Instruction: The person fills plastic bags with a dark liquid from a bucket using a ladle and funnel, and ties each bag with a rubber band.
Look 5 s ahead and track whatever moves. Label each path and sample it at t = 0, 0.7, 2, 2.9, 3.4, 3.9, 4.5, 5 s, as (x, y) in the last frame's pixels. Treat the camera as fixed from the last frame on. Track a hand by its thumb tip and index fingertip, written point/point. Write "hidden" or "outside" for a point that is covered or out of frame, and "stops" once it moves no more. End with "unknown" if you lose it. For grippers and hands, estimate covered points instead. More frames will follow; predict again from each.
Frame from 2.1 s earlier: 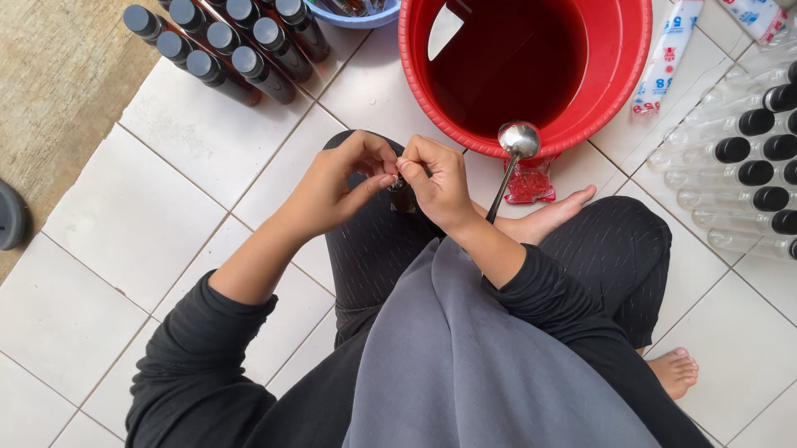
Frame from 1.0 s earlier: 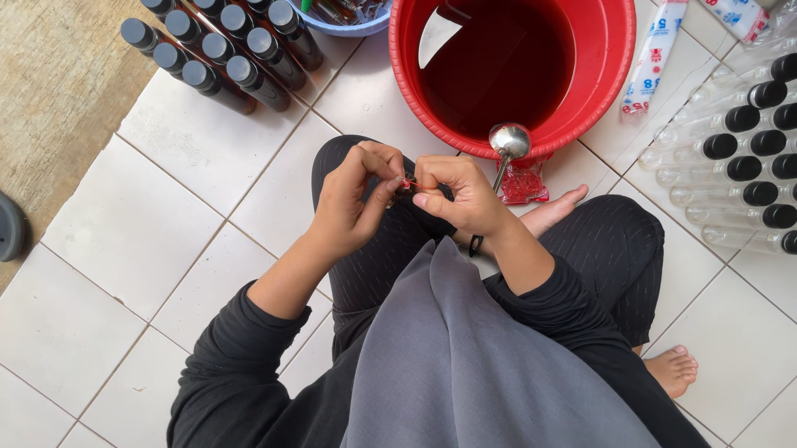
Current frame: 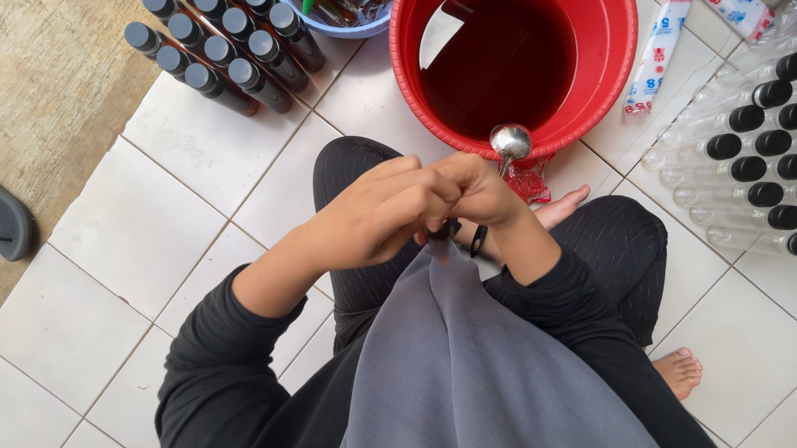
narrow plastic bag of dark liquid: (441, 231) (477, 282) (339, 92) (523, 151) (382, 189) (390, 188) (406, 189) (392, 181)
red rubber band: hidden hidden (415, 185) (421, 148) (424, 128) (412, 139) (449, 138) (428, 138)
left hand: (442, 212)/(441, 228) (422, 211)/(426, 233) (430, 130)/(416, 147) (454, 154)/(432, 165) (340, 136)/(331, 138) (406, 174)/(411, 145) (412, 172)/(408, 176) (387, 155)/(388, 143)
right hand: (420, 223)/(437, 227) (471, 162)/(470, 171) (414, 226)/(420, 242) (393, 210)/(399, 219) (400, 169)/(401, 134) (391, 157)/(392, 151) (450, 141)/(432, 166) (431, 135)/(424, 168)

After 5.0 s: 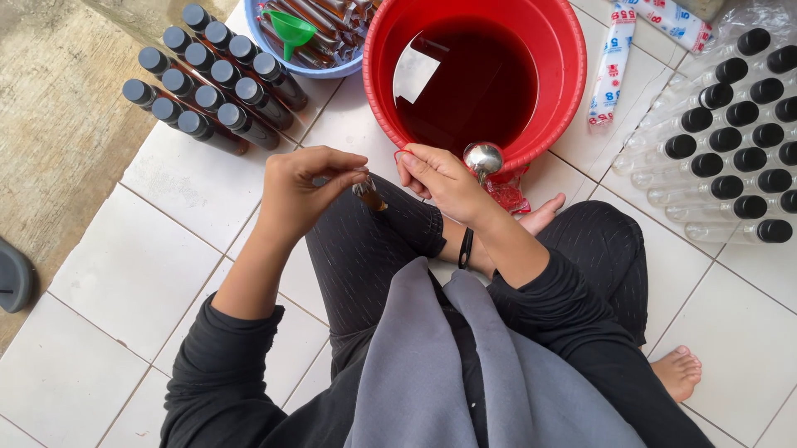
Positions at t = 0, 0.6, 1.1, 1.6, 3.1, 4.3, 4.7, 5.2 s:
narrow plastic bag of dark liquid: (370, 195) (380, 223) (390, 213) (392, 212) (427, 210) (432, 217) (516, 294) (556, 301)
red rubber band: (402, 154) (390, 166) (406, 177) (423, 190) (503, 160) (497, 145) hidden hidden
left hand: (364, 171)/(363, 160) (394, 210)/(393, 198) (401, 200)/(399, 194) (391, 207)/(392, 204) (459, 190)/(448, 182) (470, 188)/(464, 193) (487, 253)/(480, 255) (491, 232)/(486, 229)
right hand: (404, 152)/(401, 182) (391, 167)/(396, 197) (402, 178)/(412, 214) (494, 186)/(478, 204) (513, 164)/(538, 172) (485, 137)/(506, 160) (414, 157)/(428, 176) (414, 231)/(425, 236)

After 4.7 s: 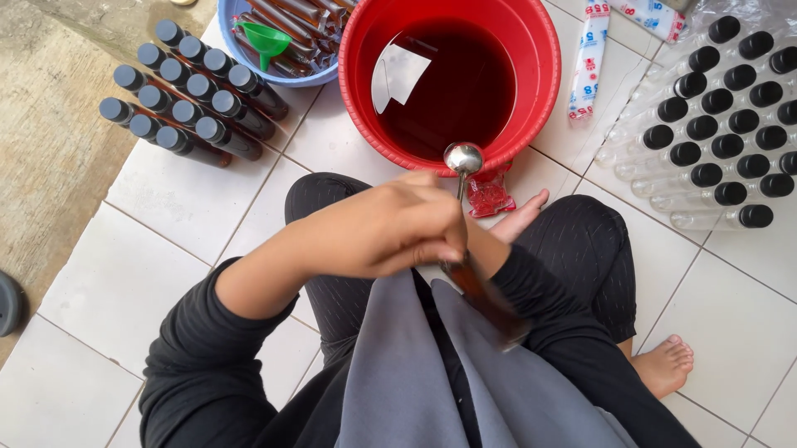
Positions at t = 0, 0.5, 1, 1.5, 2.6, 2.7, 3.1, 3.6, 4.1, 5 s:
narrow plastic bag of dark liquid: (483, 296) (521, 301) (514, 256) (449, 265) (452, 183) (450, 187) (421, 231) (364, 231) (336, 212) (321, 203)
red rubber band: hidden hidden hidden hidden (452, 181) (450, 185) (429, 210) (375, 216) (336, 201) (322, 188)
left hand: (452, 256)/(449, 258) (455, 235)/(452, 232) (428, 167)/(429, 166) (433, 170)/(431, 170) (447, 201)/(444, 202) (445, 206)/(439, 206) (421, 228)/(418, 222) (367, 216)/(359, 211) (332, 195)/(326, 202) (309, 172)/(321, 182)
right hand: (387, 163)/(402, 180) (392, 236)/(404, 240) (391, 215)/(406, 231) (409, 167)/(402, 170) (452, 156)/(436, 131) (446, 158)/(433, 138) (418, 228)/(411, 208) (368, 224)/(375, 222) (338, 202)/(337, 197) (326, 186)/(334, 190)

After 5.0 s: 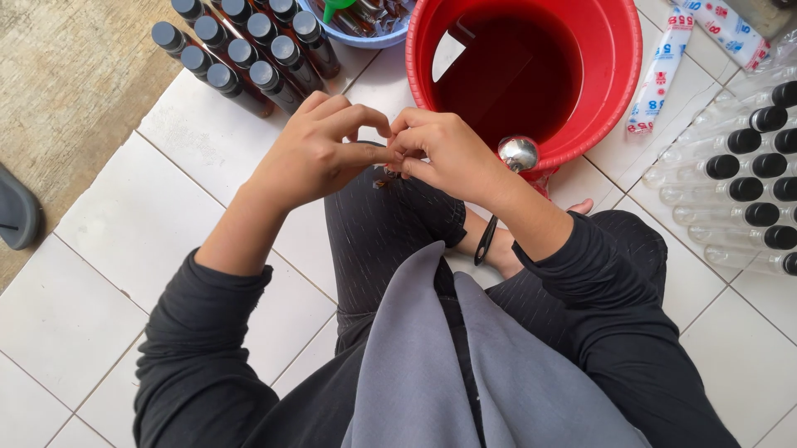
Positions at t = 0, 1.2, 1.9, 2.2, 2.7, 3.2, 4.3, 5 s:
narrow plastic bag of dark liquid: (386, 178) (384, 178) (389, 181) (389, 186) (401, 194) (407, 175) (417, 193) (425, 191)
red rubber band: (390, 162) (386, 158) (391, 167) (387, 177) (392, 186) (398, 161) (413, 169) (421, 156)
left hand: (386, 144)/(397, 156) (383, 158)/(376, 158) (394, 170)/(385, 169) (385, 169)/(374, 168) (380, 170)/(373, 162) (377, 145)/(375, 83) (414, 151)/(379, 98) (420, 161)/(367, 97)
right hand: (390, 161)/(398, 166) (390, 165)/(398, 166) (395, 173)/(398, 172) (393, 173)/(401, 176) (389, 182)/(396, 182) (407, 154)/(414, 160) (418, 167)/(420, 170) (423, 169)/(426, 170)

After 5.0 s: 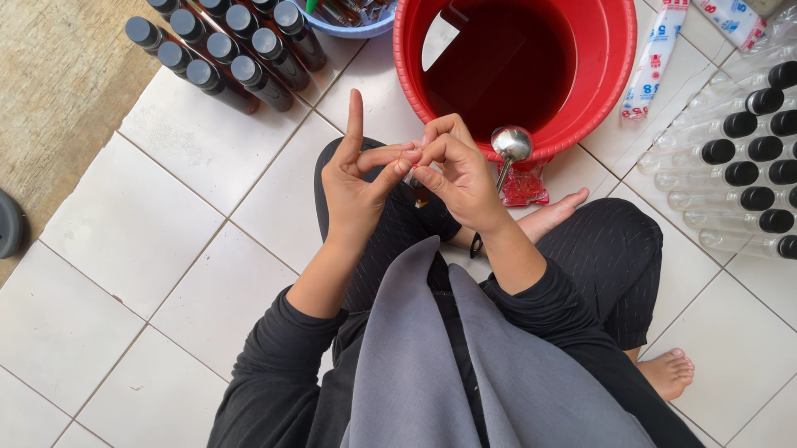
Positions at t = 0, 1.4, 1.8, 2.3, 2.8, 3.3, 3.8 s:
narrow plastic bag of dark liquid: (420, 190) (374, 225) (368, 216) (356, 199) (360, 194) (361, 193) (373, 178)
red rubber band: (415, 154) (366, 214) (358, 202) (352, 193) (357, 187) (359, 185) (358, 160)
left hand: (414, 160)/(355, 94) (372, 232)/(372, 138) (358, 214)/(357, 124) (342, 200)/(355, 131) (343, 194)/(352, 163) (355, 188)/(356, 178) (355, 157)/(360, 150)
right hand: (417, 168)/(420, 168) (366, 225)/(369, 219) (358, 205)/(357, 203) (356, 193)/(353, 194) (375, 185)/(375, 185) (374, 174)/(376, 166) (390, 166)/(391, 101)

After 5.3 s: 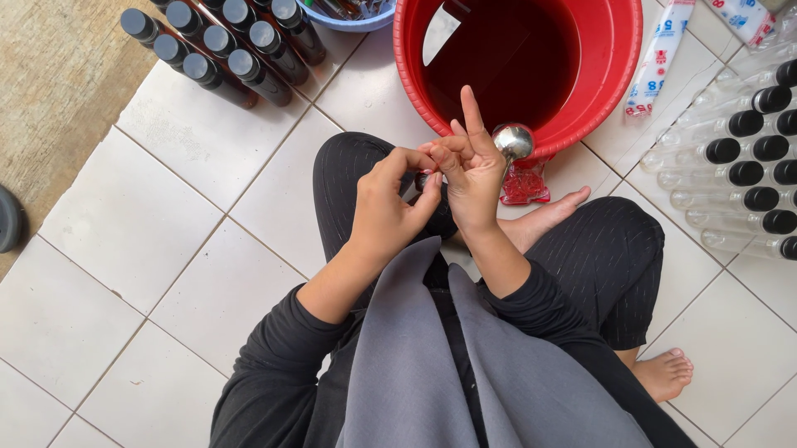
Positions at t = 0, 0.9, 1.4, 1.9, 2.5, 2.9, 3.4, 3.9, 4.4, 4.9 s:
narrow plastic bag of dark liquid: (422, 184) (406, 184) (411, 183) (412, 196) (400, 177) outside outside stops
red rubber band: (426, 172) (416, 177) (418, 175) (414, 158) (373, 135) hidden hidden hidden hidden hidden
left hand: (437, 174)/(433, 169) (418, 186)/(407, 171) (430, 190)/(414, 167) (428, 174)/(406, 156) (364, 125)/(377, 127) (386, 20)/(374, 11) outside (422, 82)/(422, 59) (473, 121)/(483, 113) (470, 119)/(479, 115)
right hand: (430, 147)/(469, 93) (411, 183)/(448, 108) (415, 174)/(425, 117) (433, 153)/(443, 116) (410, 211)/(418, 184) (436, 156)/(448, 124) (483, 173)/(487, 152) (582, 168)/(588, 156) (583, 164)/(592, 151) (606, 127)/(609, 127)

